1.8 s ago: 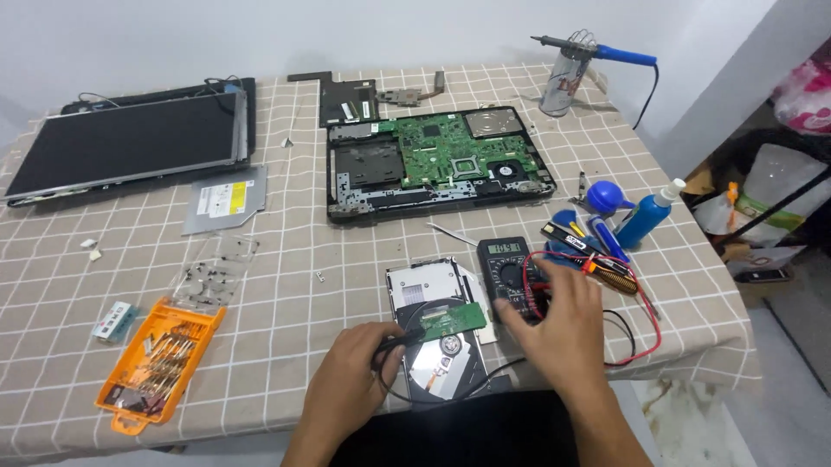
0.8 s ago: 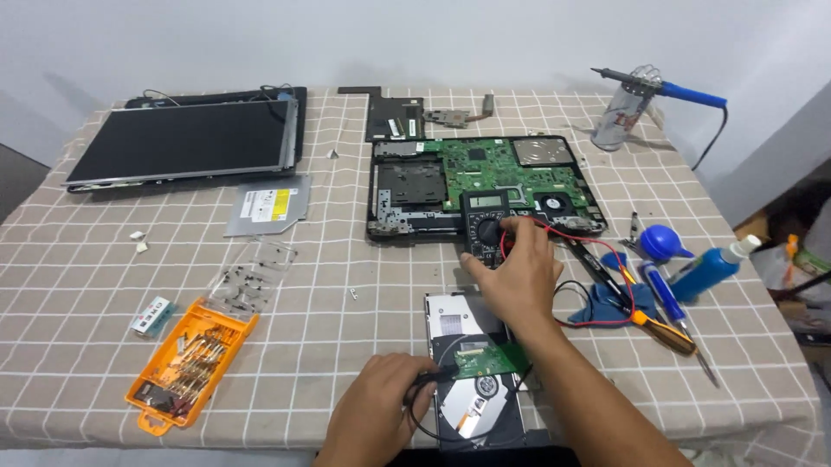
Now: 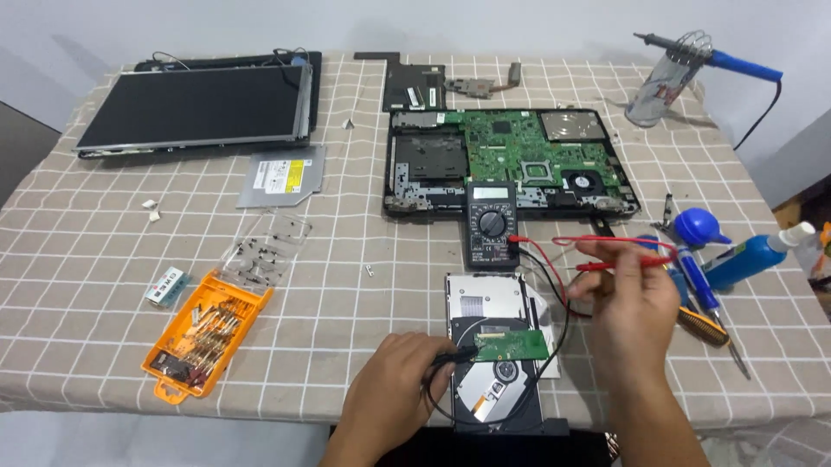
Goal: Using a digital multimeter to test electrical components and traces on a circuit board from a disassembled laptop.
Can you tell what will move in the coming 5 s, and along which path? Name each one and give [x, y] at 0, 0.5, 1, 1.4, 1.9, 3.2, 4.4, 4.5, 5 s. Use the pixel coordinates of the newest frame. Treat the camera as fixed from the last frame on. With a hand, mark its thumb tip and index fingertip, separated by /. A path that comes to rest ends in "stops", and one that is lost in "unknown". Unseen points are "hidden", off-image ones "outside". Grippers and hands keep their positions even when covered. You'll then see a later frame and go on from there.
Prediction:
small green circuit board: [512, 345] [512, 345] [512, 345] [506, 347] [503, 345] [494, 345] stops
red multimeter probe: [621, 265] [560, 343] [596, 322] [565, 301] [563, 298] [558, 346] [538, 358] stops
black multimeter probe: [454, 355] [454, 358] [437, 341] [466, 343] [463, 334] [460, 337] [452, 360] stops
left hand: [451, 368]/[455, 352] [452, 368]/[454, 354] [455, 367]/[444, 334] [465, 373]/[454, 354] [467, 358]/[455, 349] [479, 360]/[456, 341] [457, 368]/[454, 353] stops
right hand: [624, 249]/[597, 245] [545, 341]/[555, 340] [571, 324]/[558, 308] [530, 363]/[529, 333] [530, 343]/[533, 339] [537, 349]/[547, 342] [515, 362]/[526, 356] stops

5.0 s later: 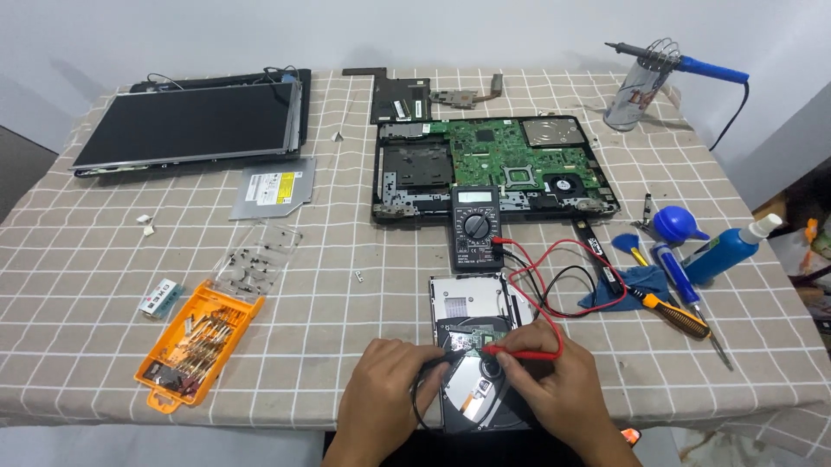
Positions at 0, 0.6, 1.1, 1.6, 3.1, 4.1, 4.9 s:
red multimeter probe: [521, 354] [521, 357] [521, 357] [521, 357] [520, 357] [521, 357] [526, 297]
right hand: [500, 355]/[506, 352] [499, 360]/[501, 354] [500, 360]/[504, 353] [499, 359]/[503, 354] [500, 359]/[504, 355] [500, 360]/[502, 354] [512, 304]/[515, 301]

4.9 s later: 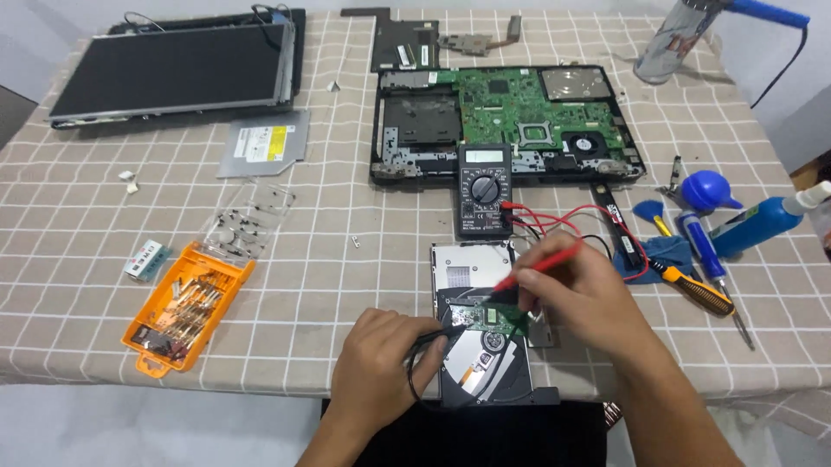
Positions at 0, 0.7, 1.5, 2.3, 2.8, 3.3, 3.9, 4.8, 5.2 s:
red multimeter probe: [536, 269] [521, 282] [521, 290] stops
black multimeter probe: [440, 335] [440, 325] [460, 310] hidden hidden hidden [453, 303] [432, 299] [437, 305]
left hand: [443, 339]/[437, 327] [444, 333]/[440, 319] [454, 318]/[446, 328] [459, 319]/[451, 320] [453, 316]/[452, 320] [452, 315]/[451, 319] [458, 312]/[449, 305] [434, 297]/[437, 295] [448, 306]/[453, 301]
right hand: [521, 276]/[524, 273] [503, 289]/[510, 287] [502, 297]/[508, 294] stops

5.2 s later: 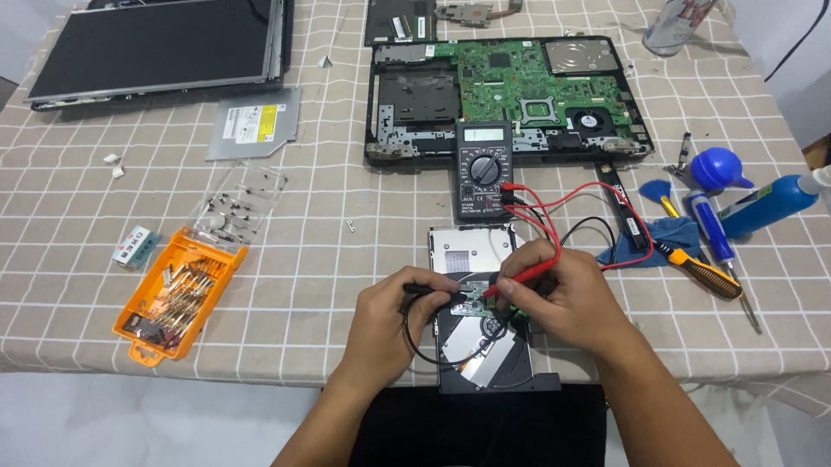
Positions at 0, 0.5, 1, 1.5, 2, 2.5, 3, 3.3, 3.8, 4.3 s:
black multimeter probe: [434, 291] [437, 294] [448, 312] [446, 308] [450, 294] [440, 292] stops
left hand: [445, 292]/[451, 287] [453, 294]/[455, 291] [467, 316]/[466, 304] [465, 311]/[462, 299] [470, 297]/[465, 293] [462, 294]/[459, 294] stops

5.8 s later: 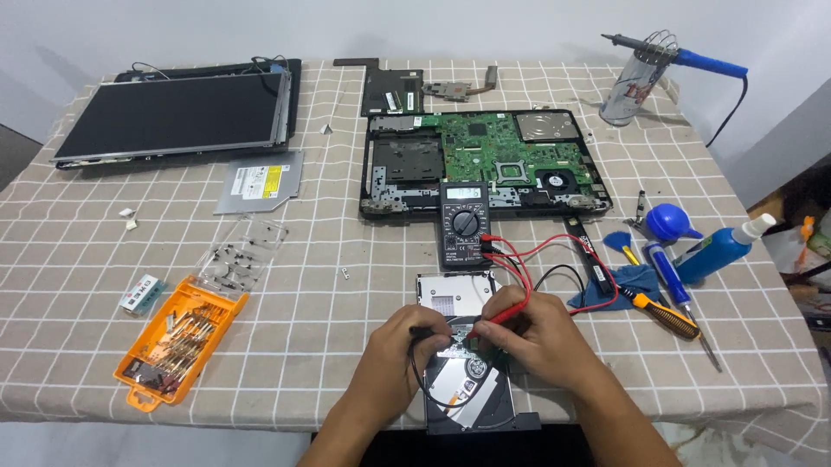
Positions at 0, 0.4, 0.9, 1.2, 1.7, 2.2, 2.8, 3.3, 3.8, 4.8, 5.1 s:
small green circuit board: [470, 344] [470, 344] [470, 344] [470, 344] [470, 344] [457, 337] [471, 346] [457, 334] [447, 326] [466, 337] [469, 333]
red multimeter probe: [503, 317] [501, 316] [501, 314] [500, 314] [512, 309] [515, 359] [717, 311] [645, 322] [630, 337] [617, 348] [617, 348]
black multimeter probe: [425, 333] [423, 332] [422, 331] [422, 331] [425, 337] [440, 329] [547, 309] [613, 297] [597, 308] stops
left hand: [444, 334]/[444, 334] [443, 333]/[445, 335] [442, 332]/[444, 335] [441, 332]/[443, 333] [444, 339]/[446, 334] [462, 371]/[459, 356] [460, 363]/[459, 320] [441, 350]/[439, 309] [421, 346]/[427, 315] [452, 379]/[432, 324] [444, 353]/[437, 321]
right hand: [477, 326]/[488, 325] [477, 326]/[486, 324] [475, 327]/[485, 324] [476, 327]/[486, 323] [495, 310]/[502, 312] [461, 353]/[456, 328] [664, 290]/[661, 299] [617, 311]/[648, 285] [653, 343]/[642, 301] [498, 349]/[491, 340] [481, 345]/[478, 334]

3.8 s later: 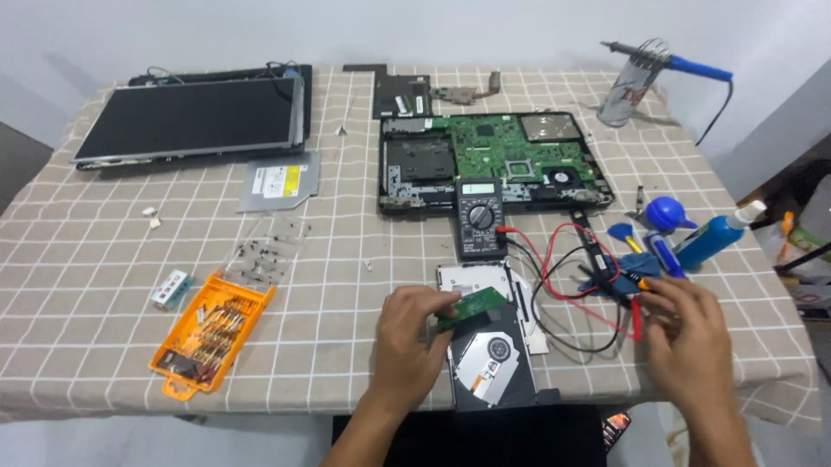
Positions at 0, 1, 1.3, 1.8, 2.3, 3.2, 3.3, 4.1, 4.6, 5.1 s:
small green circuit board: [471, 307] [491, 316] [494, 313] [492, 320] [496, 323] [502, 323] [499, 322] [496, 321] [489, 319] [512, 318]
left hand: [448, 327]/[457, 294] [484, 352]/[462, 302] [473, 330]/[466, 300] [469, 329]/[471, 310] [475, 329]/[475, 314] [469, 324]/[476, 312] [469, 323]/[474, 312] [467, 322]/[467, 306] [441, 304]/[436, 280] [369, 273]/[367, 234]
right hand: [659, 319]/[647, 282] [523, 324]/[516, 316] [506, 323]/[504, 311] [508, 324]/[508, 313] [509, 325]/[509, 310] [507, 328]/[509, 309] [503, 327]/[507, 308] [497, 333]/[506, 298] [500, 341]/[511, 304] [516, 335]/[530, 298]

